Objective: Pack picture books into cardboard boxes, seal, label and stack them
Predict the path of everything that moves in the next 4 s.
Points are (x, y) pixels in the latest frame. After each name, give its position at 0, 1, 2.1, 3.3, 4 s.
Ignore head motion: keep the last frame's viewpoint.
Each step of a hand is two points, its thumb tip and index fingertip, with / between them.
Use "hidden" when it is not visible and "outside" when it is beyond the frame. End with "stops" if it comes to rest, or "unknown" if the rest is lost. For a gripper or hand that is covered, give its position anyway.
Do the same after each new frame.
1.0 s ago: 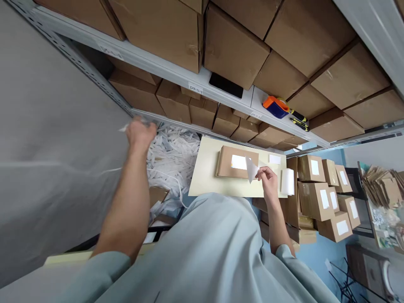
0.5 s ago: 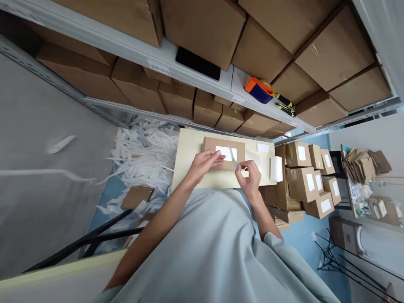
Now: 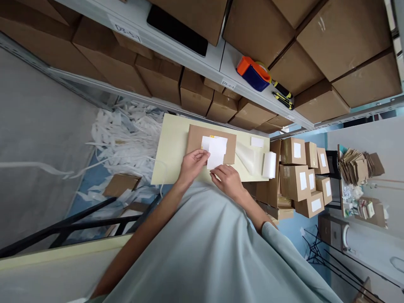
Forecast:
white shipping label: (215, 152) (234, 154) (219, 153) (213, 146) (213, 146)
right hand: (212, 172)/(210, 173) (239, 163)/(238, 167) (229, 159)/(229, 162) (225, 150)/(224, 151) (227, 150)/(225, 152)

